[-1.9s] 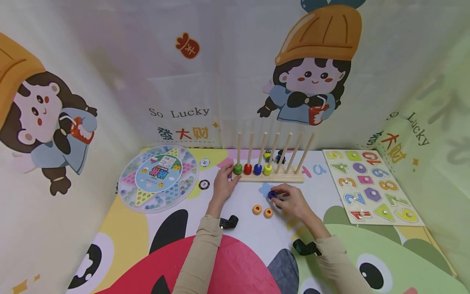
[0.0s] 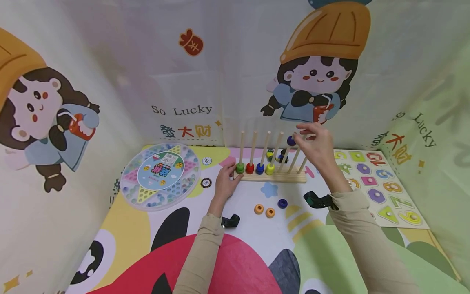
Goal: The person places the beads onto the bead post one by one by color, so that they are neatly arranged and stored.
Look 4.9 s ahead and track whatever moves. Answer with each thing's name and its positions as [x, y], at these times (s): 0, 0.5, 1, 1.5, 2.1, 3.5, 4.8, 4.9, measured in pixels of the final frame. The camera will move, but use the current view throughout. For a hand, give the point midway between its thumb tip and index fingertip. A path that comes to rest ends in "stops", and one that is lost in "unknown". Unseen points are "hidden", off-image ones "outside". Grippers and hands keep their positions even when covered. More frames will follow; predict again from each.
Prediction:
dark purple wooden bead: [292, 140] [280, 172] stops
dark purple wooden bead: [283, 203] [283, 203] [283, 203] [283, 203] [283, 189] [297, 131] [281, 169] [281, 169]
right hand: [297, 131] [296, 147] [287, 187] [283, 205] [284, 191] [298, 130] [278, 203] [276, 207]

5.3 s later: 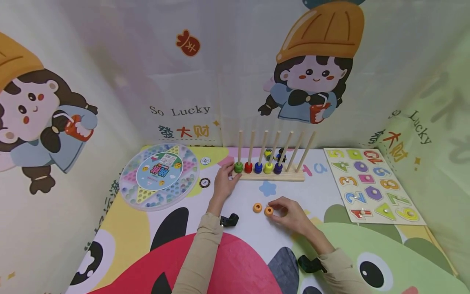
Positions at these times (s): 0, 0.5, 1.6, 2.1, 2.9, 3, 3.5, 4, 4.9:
orange wooden bead: [269, 211] [270, 208] [293, 160] [302, 131] [287, 170] stops
right hand: [269, 213] [270, 210] [294, 159] [304, 132] [305, 133] [304, 137] [276, 173] [259, 196] [257, 208]

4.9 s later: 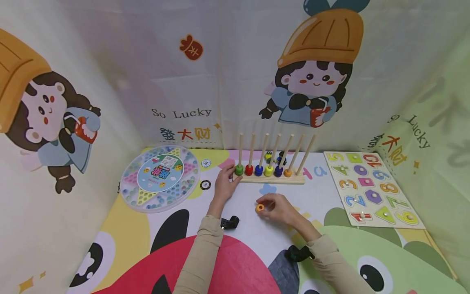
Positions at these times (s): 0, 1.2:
orange wooden bead: [260, 208] [295, 158]
right hand: [258, 210] [293, 159]

